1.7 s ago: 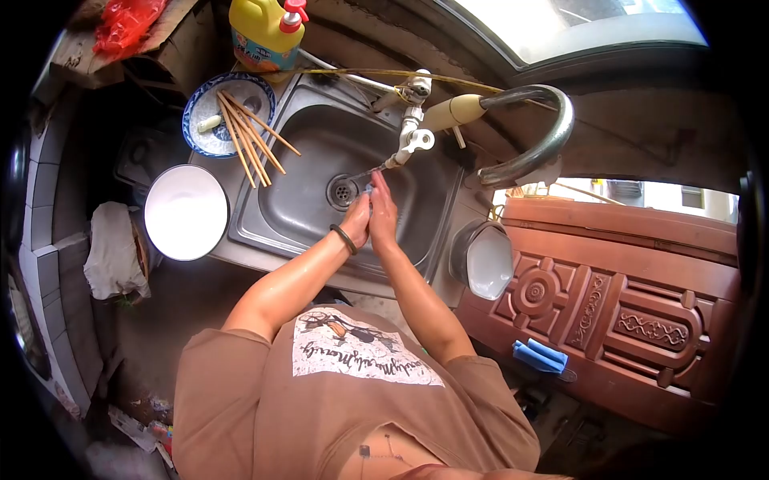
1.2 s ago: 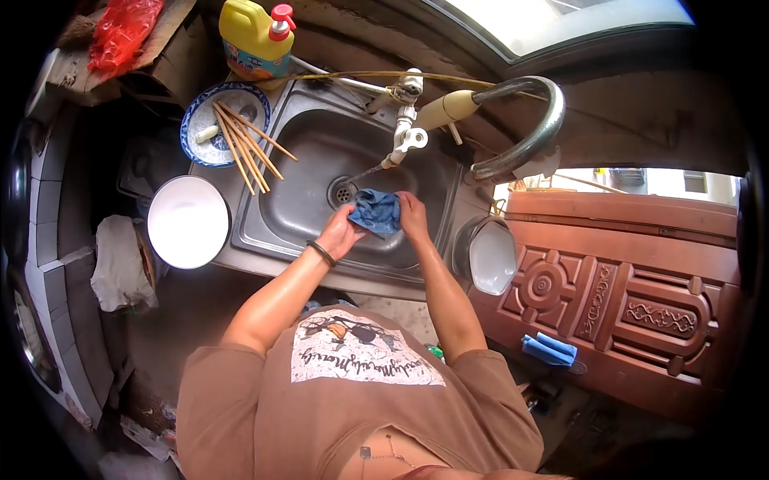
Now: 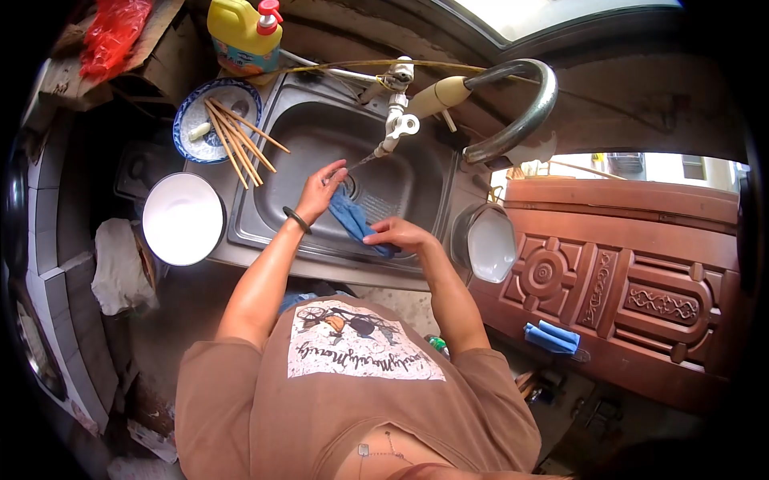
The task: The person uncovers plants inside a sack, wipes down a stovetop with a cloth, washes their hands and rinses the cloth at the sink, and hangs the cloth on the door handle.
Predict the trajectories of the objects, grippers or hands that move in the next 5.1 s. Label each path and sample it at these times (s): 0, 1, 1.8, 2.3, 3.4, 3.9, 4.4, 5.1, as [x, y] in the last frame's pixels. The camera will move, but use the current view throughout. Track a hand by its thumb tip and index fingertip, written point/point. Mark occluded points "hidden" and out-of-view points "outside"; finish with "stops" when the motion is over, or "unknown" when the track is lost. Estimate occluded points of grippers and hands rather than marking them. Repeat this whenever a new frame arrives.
dark blue dishcloth: [357, 221] [332, 170] [348, 163] [351, 162] [349, 160] [335, 152] [340, 158] [341, 167]
left hand: [345, 171]/[344, 163] [324, 156]/[340, 168] [341, 154]/[355, 159] [353, 161]/[363, 162] [350, 162]/[360, 162] [338, 151]/[350, 153] [339, 155]/[353, 157] [335, 153]/[346, 148]
right hand: [368, 237]/[363, 236] [336, 178]/[333, 171] [338, 165]/[347, 161] [361, 152]/[358, 143] [354, 148]/[356, 141] [348, 152]/[346, 143] [348, 164]/[349, 148] [343, 173]/[343, 154]

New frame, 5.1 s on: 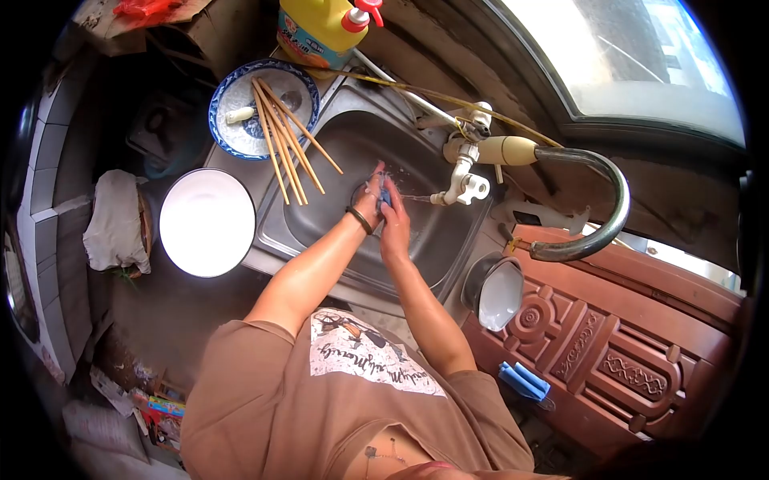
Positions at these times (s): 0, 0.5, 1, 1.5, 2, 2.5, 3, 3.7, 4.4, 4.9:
dark blue dishcloth: [383, 192] [394, 192] [398, 201] [390, 192] [394, 198] [397, 198] [392, 194] [381, 179] [403, 196] [385, 173]
left hand: [380, 175]/[391, 171] [392, 183]/[400, 175] [387, 189]/[399, 175] [385, 180]/[392, 187] [385, 174]/[394, 181] [389, 169]/[401, 182] [383, 170]/[399, 183] [377, 165]/[384, 168] [400, 178]/[407, 180] [389, 169]/[396, 165]
right hand: [386, 202]/[389, 180] [390, 187]/[391, 170] [419, 187]/[416, 179] [380, 198]/[382, 191] [407, 182]/[413, 190] [401, 179]/[404, 187] [405, 167]/[406, 179] [372, 196]/[380, 195] [412, 171]/[411, 172] [389, 182]/[392, 171]

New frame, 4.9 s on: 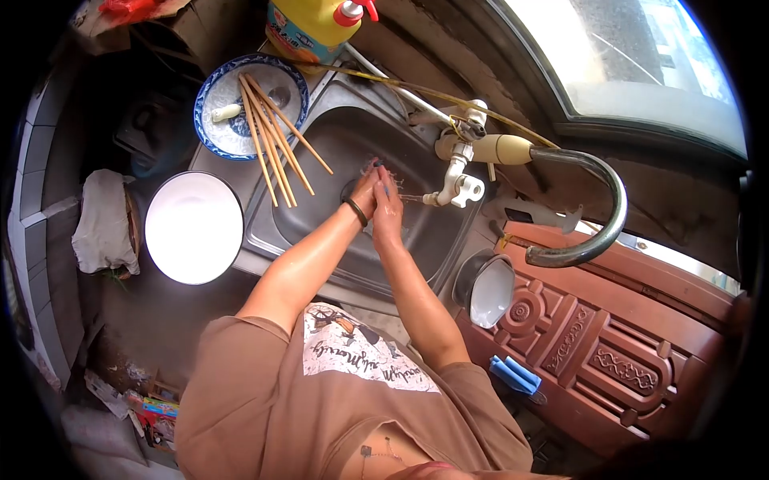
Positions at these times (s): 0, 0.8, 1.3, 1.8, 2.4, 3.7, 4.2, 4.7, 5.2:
dark blue dishcloth: [376, 170] [391, 175] [394, 184] [386, 177] [390, 189] [386, 181] [388, 183] [398, 188] [399, 199]
left hand: [380, 167]/[387, 162] [391, 176]/[398, 167] [386, 171]/[402, 177] [383, 172]/[398, 193] [391, 189]/[386, 191] [374, 164]/[393, 179] [383, 165]/[395, 162] [396, 172]/[407, 167] [401, 180]/[411, 190]
right hand: [380, 181]/[383, 168] [396, 175]/[399, 161] [387, 190]/[393, 173] [392, 175]/[389, 183] [410, 165]/[397, 174] [382, 182]/[389, 184] [383, 184]/[389, 166] [412, 167]/[404, 158] [395, 170]/[384, 176]

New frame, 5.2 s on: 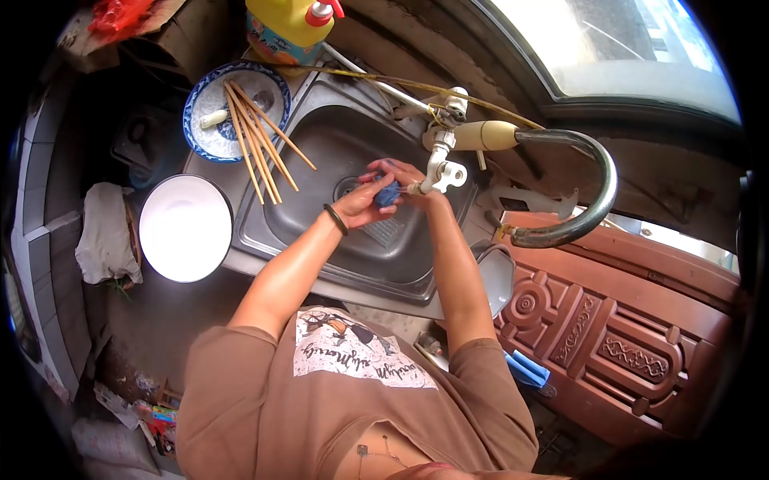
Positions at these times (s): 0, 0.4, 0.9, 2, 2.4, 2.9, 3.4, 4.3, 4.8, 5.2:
dark blue dishcloth: [387, 192] [392, 185] [387, 179] [378, 195] [379, 193] [380, 191] [388, 186] [391, 198] [404, 199] [381, 177]
left hand: [388, 174]/[399, 183] [403, 194]/[399, 193] [398, 194]/[396, 177] [372, 158]/[390, 173] [380, 162]/[391, 172] [384, 194]/[383, 174] [347, 176]/[348, 172] [375, 175]/[365, 177] [378, 176]/[365, 174] [357, 144]/[348, 150]
right hand: [381, 164]/[371, 171] [381, 151]/[376, 161] [392, 151]/[385, 153] [375, 182]/[374, 174] [384, 166]/[379, 175] [389, 182]/[394, 170] [445, 183]/[439, 173] [425, 191]/[419, 196] [458, 195]/[449, 193] [425, 188]/[415, 183]

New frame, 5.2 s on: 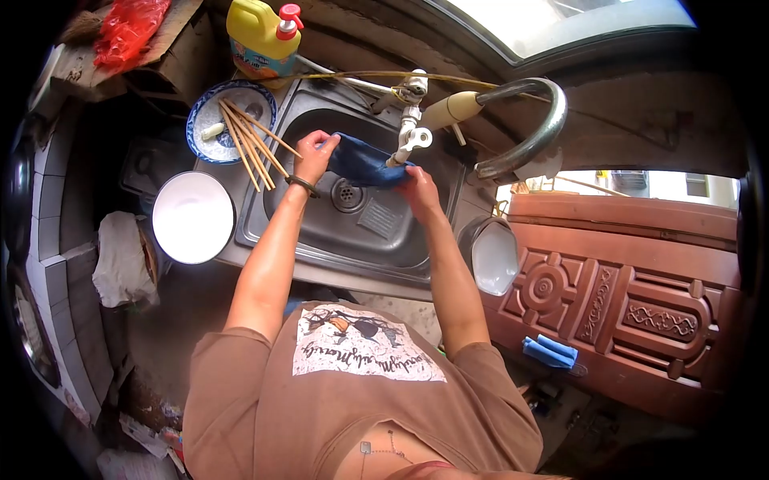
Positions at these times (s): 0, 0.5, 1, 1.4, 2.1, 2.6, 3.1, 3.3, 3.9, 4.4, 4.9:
dark blue dishcloth: [365, 163] [351, 175] [355, 180] [369, 174] [370, 182] [373, 182] [368, 174] [372, 187] [384, 225] [385, 234] [330, 212]
left hand: [338, 136]/[332, 143] [330, 144]/[324, 155] [350, 155]/[366, 170] [356, 161]/[369, 175] [375, 163]/[381, 174] [382, 194]/[374, 196] [385, 181]/[377, 184] [391, 203]/[378, 204] [374, 227]/[373, 229] [379, 246]/[372, 238] [337, 211]/[334, 231]
right hand: [408, 168]/[399, 165] [385, 161]/[377, 169] [348, 188]/[355, 189] [364, 168]/[370, 180] [363, 156]/[357, 151] [367, 146]/[361, 148] [361, 152]/[354, 147] [358, 152]/[348, 150] [397, 202]/[394, 199] [394, 204]/[387, 207] [404, 157]/[419, 133]

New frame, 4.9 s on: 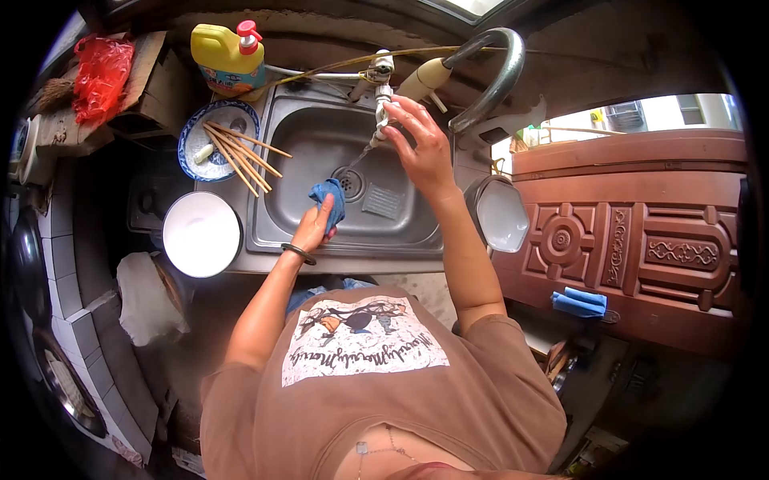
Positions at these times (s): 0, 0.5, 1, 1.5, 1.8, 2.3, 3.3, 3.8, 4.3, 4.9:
dark blue dishcloth: [329, 202] [346, 202] [445, 253] [493, 297] [487, 282] [478, 164] [376, 115] [376, 115] [376, 115] hidden
left hand: [334, 198]/[336, 219] [350, 217]/[351, 220] [399, 245]/[400, 242] [489, 311]/[486, 295] [500, 290]/[494, 275] [489, 152]/[490, 147] [342, 98]/[327, 89] [515, 287]/[514, 283] [577, 302]/[578, 317] [575, 285]/[572, 294]
right hand: [381, 132]/[389, 106] [374, 195]/[385, 166] [487, 257]/[488, 257] [517, 293]/[513, 284] [519, 305]/[515, 276] [469, 267]/[462, 258] [439, 273]/[436, 269] [492, 311]/[491, 300] [553, 354]/[542, 342] [575, 323]/[574, 323]

